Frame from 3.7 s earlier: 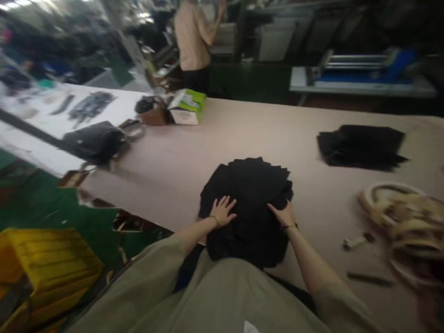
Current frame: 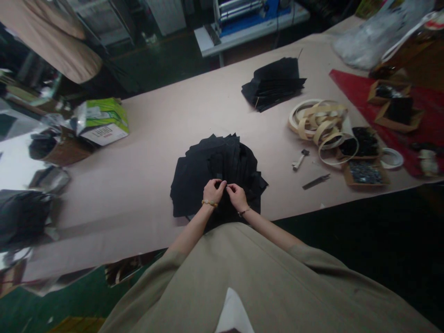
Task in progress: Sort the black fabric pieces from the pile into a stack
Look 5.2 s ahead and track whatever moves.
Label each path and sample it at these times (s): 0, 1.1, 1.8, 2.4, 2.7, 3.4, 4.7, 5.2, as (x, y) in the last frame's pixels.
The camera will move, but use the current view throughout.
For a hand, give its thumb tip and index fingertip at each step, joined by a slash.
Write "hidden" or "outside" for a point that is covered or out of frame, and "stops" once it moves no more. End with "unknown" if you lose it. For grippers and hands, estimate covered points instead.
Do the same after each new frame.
left hand: (223, 182)/(222, 181) (217, 182)/(213, 180) (216, 180)/(214, 178) (218, 180)/(219, 181) (215, 182)/(214, 178) (222, 186)/(219, 181) (225, 189)/(225, 185) (228, 190)/(220, 179)
right hand: (227, 187)/(225, 187) (217, 198)/(211, 190) (221, 195)/(216, 190) (229, 186)/(229, 185) (222, 192)/(221, 185) (226, 185)/(222, 183) (230, 191)/(232, 187) (231, 191)/(232, 188)

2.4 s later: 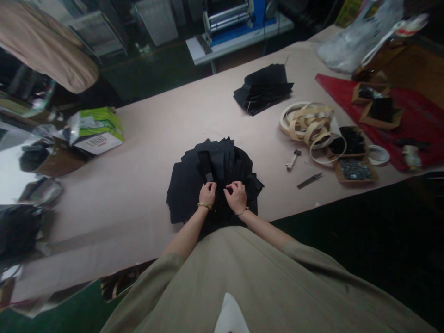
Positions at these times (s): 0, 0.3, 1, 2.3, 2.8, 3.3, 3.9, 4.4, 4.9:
left hand: (214, 183)/(215, 184) (211, 185)/(210, 182) (219, 189)/(215, 184) (221, 192)/(221, 188) (224, 193)/(216, 183) (220, 192)/(219, 188) (214, 190)/(213, 180) (218, 191)/(217, 191) (213, 190)/(216, 185)
right hand: (225, 189)/(225, 188) (218, 196)/(217, 188) (222, 188)/(218, 186) (227, 194)/(228, 190) (227, 193)/(228, 191) (226, 194)/(226, 189) (227, 193)/(231, 185) (221, 190)/(217, 191) (224, 183)/(223, 181)

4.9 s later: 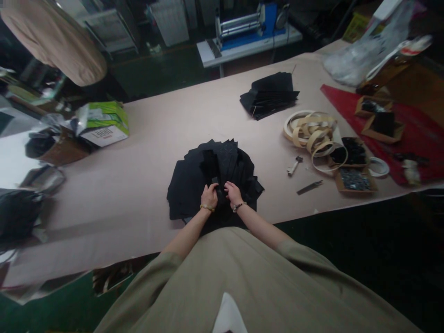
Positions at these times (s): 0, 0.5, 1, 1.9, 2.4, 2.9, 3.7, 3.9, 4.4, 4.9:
bunch of black fabric pieces: (210, 170) (203, 171) (102, 167) (109, 193) stops
bunch of black fabric pieces: hidden hidden hidden (214, 173) (214, 168) (212, 167) (223, 163) (216, 161) (222, 166) (218, 166)
left hand: (214, 190)/(217, 185) (211, 188)/(210, 185) (91, 175)/(66, 161) (215, 186)/(214, 176) (214, 185)/(217, 182) (209, 184)/(210, 178) (224, 175)/(221, 175) (214, 176)/(211, 168) (225, 182)/(223, 183) (216, 185)/(219, 179)
right hand: (226, 184)/(225, 182) (211, 188)/(210, 185) (220, 189)/(222, 184) (216, 186)/(216, 181) (223, 183)/(224, 179) (231, 187)/(234, 181) (223, 188)/(220, 187) (229, 188)/(230, 181) stops

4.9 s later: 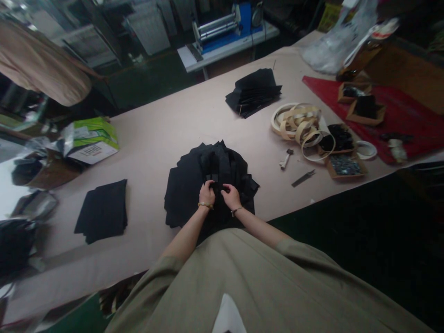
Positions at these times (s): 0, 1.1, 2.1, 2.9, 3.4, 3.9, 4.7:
bunch of black fabric pieces: (210, 169) (100, 213) stops
bunch of black fabric pieces: hidden hidden (197, 177) (170, 175) (204, 180) stops
left hand: (211, 188)/(214, 182) (163, 190)/(161, 184) (211, 189)/(215, 187) (163, 185)/(168, 176) (211, 196)/(208, 188) (199, 192)/(204, 192) (203, 194)/(206, 188)
right hand: (222, 191)/(223, 185) (230, 191)/(232, 186) (226, 191)/(226, 187) (220, 194)/(220, 188) (212, 193)/(212, 187) (213, 197)/(212, 191) (219, 193)/(220, 188)

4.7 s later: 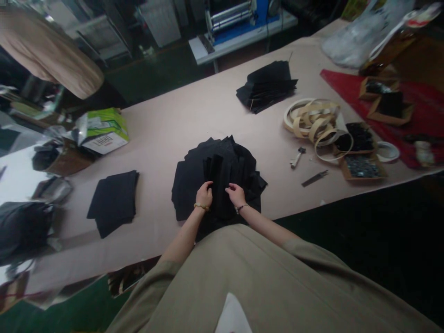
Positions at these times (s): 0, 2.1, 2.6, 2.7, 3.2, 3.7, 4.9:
bunch of black fabric pieces: (212, 172) (137, 186) (108, 204) stops
bunch of black fabric pieces: hidden hidden hidden (212, 178) (205, 179) (215, 186) (220, 181)
left hand: (210, 188)/(213, 182) (133, 183)/(128, 179) (207, 188)/(207, 184) (232, 197)/(228, 188) (199, 181)/(200, 180) (212, 187)/(210, 189) (227, 195)/(224, 189)
right hand: (226, 188)/(228, 184) (211, 192)/(209, 186) (237, 191)/(236, 188) (235, 190)/(234, 187) (225, 190)/(225, 186) (227, 189)/(228, 190) (232, 189)/(232, 189)

